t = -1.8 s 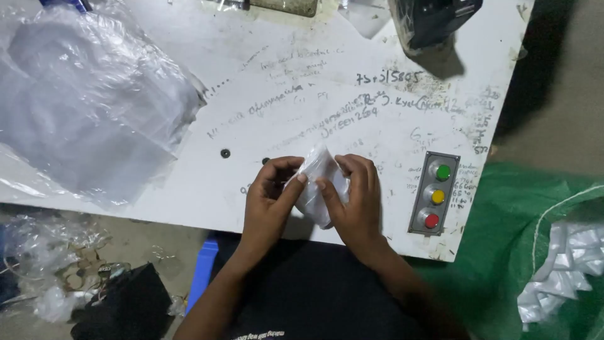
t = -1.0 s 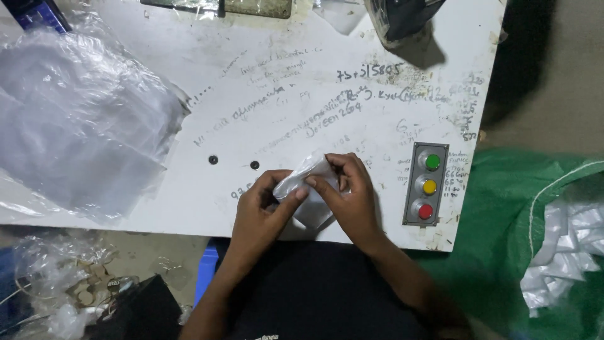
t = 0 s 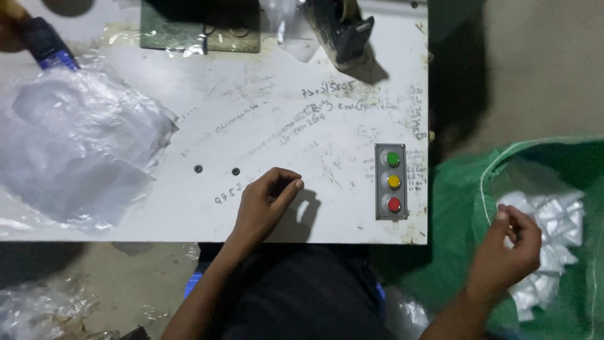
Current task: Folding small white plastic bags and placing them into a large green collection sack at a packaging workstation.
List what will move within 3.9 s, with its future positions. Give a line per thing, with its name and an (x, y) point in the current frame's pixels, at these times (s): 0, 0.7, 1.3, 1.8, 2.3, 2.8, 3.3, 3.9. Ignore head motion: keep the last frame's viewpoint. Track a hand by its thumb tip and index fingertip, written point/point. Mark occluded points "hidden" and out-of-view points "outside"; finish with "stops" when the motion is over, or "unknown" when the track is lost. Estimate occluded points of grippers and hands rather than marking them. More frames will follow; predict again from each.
single narrow clear plastic bag: (294, 38) (294, 38) (276, 111) (269, 119) (267, 114) (267, 114) hidden hidden
stack of small white plastic bags: hidden outside outside outside outside outside (262, 130) (254, 121)
stack of small white plastic bags: hidden outside outside outside outside outside (366, 94) (287, 218)
left hand: (300, 183)/(299, 185) (256, 119)/(260, 122) (276, 89)/(231, 70) (221, 87)/(207, 67) outside outside (245, 99)/(248, 80) (269, 258)/(277, 231)
right hand: (504, 215)/(509, 209) (292, 31)/(306, 38) (291, 160)/(306, 148) (266, 182)/(269, 155) outside outside (370, 107)/(390, 83) (302, 77)/(312, 68)

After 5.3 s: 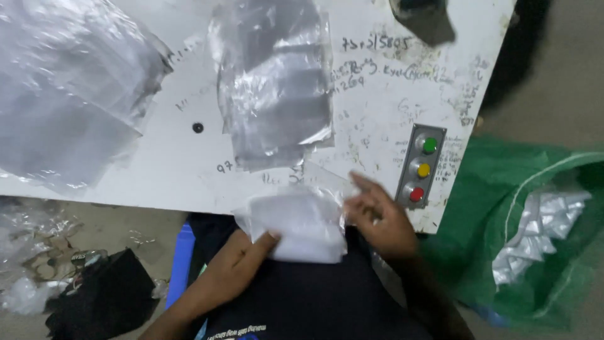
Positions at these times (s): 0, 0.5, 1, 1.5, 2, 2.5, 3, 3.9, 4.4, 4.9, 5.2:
stack of small white plastic bags: (295, 225) (288, 234) (311, 166) (335, 161) (330, 171) (290, 200) (311, 216) (389, 162) (367, 171) (358, 198) (359, 195)
clear plastic wrapper bag: hidden hidden hidden hidden (81, 140) (251, 177) (300, 182) (379, 161) (361, 168) (352, 201) (354, 199)
left hand: (276, 230)/(280, 250) (279, 271)/(272, 203) (299, 204)/(302, 178) (124, 161)/(126, 161) (99, 150)/(100, 145) (256, 156)/(262, 167) (308, 167)/(301, 175) (372, 188)/(389, 168) (352, 161)/(354, 148) (347, 184)/(339, 181) (350, 175)/(342, 174)
right hand: (344, 208)/(351, 173) (316, 238)/(295, 236) (312, 198)/(319, 182) (327, 176)/(337, 145) (332, 180)/(344, 150) (294, 200)/(298, 177) (304, 211)/(292, 187) (393, 174)/(391, 163) (345, 215)/(354, 197) (368, 188)/(364, 177) (362, 181)/(365, 163)

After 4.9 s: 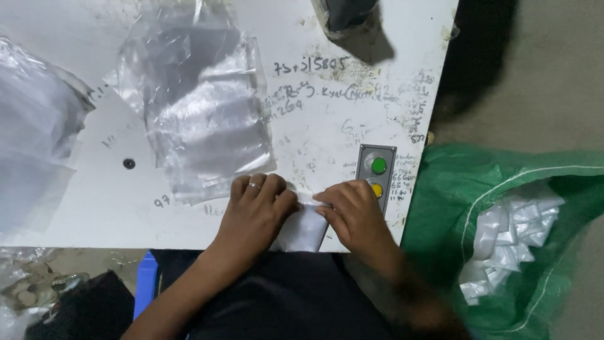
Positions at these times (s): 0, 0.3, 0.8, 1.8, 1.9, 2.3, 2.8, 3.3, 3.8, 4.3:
stack of small white plastic bags: (200, 109) (200, 109) (200, 109) (200, 109) (200, 109) (201, 97) (229, 110) (276, 244) (314, 201) (283, 203)
stack of small white plastic bags: (302, 224) (303, 222) (281, 194) (338, 205) (332, 218) (378, 186) hidden hidden hidden hidden
clear plastic wrapper bag: (302, 224) (303, 222) (281, 194) (338, 205) (332, 218) (378, 186) hidden hidden hidden hidden
left hand: (296, 207)/(288, 203) (297, 198)/(288, 197) (295, 219)/(286, 226) (335, 226)/(326, 226) (323, 219)/(312, 213) (194, 137)/(185, 140) (195, 104)/(175, 118) (240, 286)/(246, 288) (222, 237)/(208, 197) (205, 222)/(208, 205)
right hand: (317, 210)/(315, 198) (313, 202)/(315, 182) outside (335, 199)/(356, 202) (333, 206)/(347, 192) (373, 189)/(390, 179) (478, 236)/(497, 237) (298, 248)/(297, 239) (303, 218)/(318, 191) (256, 221)/(265, 193)

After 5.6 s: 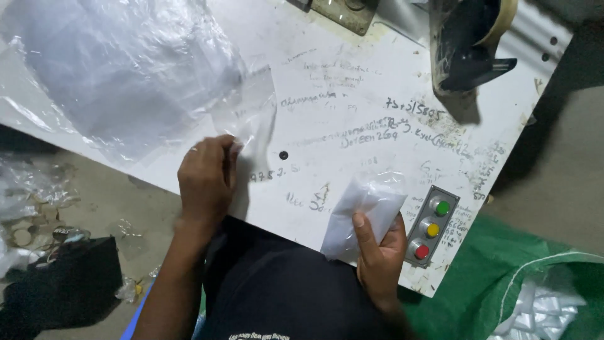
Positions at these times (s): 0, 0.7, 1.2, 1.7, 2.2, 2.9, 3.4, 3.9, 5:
stack of small white plastic bags: (366, 215) (339, 209) (353, 210) (345, 187) (353, 197) (350, 181) (341, 223) (336, 215) (348, 176)
clear plastic wrapper bag: (247, 118) (304, 175) (329, 166) (328, 167) (338, 186) (345, 175) (334, 223) (329, 216) (337, 173)
left hand: (236, 146)/(231, 143) (288, 161)/(293, 178) (350, 205)/(346, 199) (350, 189)/(346, 188) (386, 232)/(385, 224) (345, 170)/(356, 152) (333, 209)/(336, 194) (326, 199)/(329, 193) (333, 192)/(326, 202)
right hand: (360, 217)/(371, 199) (334, 215)/(347, 199) (340, 204)/(349, 181) (343, 215)/(348, 205) (346, 221)/(345, 227) (364, 178)/(367, 151) (344, 220)/(359, 183) (335, 223)/(351, 189) (522, 30)/(523, 58)

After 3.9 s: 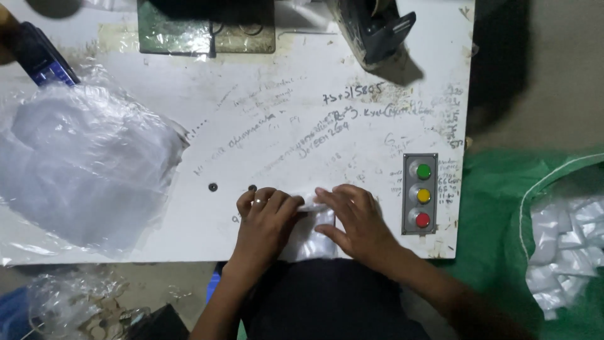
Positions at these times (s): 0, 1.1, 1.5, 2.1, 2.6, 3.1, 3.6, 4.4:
stack of small white plastic bags: (310, 227) (277, 198) (286, 189) (319, 202) (324, 213) hidden hidden hidden
clear plastic wrapper bag: (310, 227) (277, 198) (286, 189) (319, 202) (324, 213) hidden hidden hidden
left hand: (302, 212)/(301, 205) (281, 217)/(279, 228) (301, 205)/(300, 213) (305, 191)/(295, 191) (310, 206)/(297, 182) (316, 170)/(313, 162) (284, 77)/(277, 86) (283, 82)/(274, 93)
right hand: (319, 230)/(318, 195) outside/(407, 7) (402, 83)/(400, 105) (328, 191)/(338, 207) (322, 212)/(326, 194) (538, 232)/(552, 223) (299, 100)/(303, 86) (298, 117)/(301, 97)

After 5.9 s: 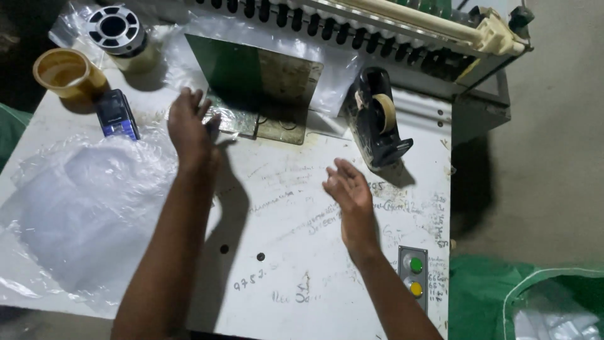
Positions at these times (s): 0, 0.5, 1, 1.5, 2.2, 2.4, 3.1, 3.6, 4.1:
stack of small white plastic bags: (189, 52) (198, 34) (173, 52) (280, 209) (276, 224) stops
stack of small white plastic bags: (332, 80) (330, 75) (361, 154) (373, 225) outside outside (345, 313) (348, 311) (349, 310)
clear plastic wrapper bag: hidden hidden hidden hidden hidden hidden hidden (132, 257) (186, 268)
left hand: (185, 89)/(191, 93) outside/(181, 26) (244, 112)/(223, 104) (277, 206)/(229, 173) outside outside/(282, 320) (256, 300)/(256, 300) (134, 255)/(136, 262) (180, 258)/(179, 253)
right hand: (330, 178)/(342, 161) (317, 65)/(334, 86) (359, 164)/(402, 178) (394, 253)/(415, 236) outside outside (331, 321)/(334, 298) (337, 314)/(341, 285) (340, 311)/(352, 284)

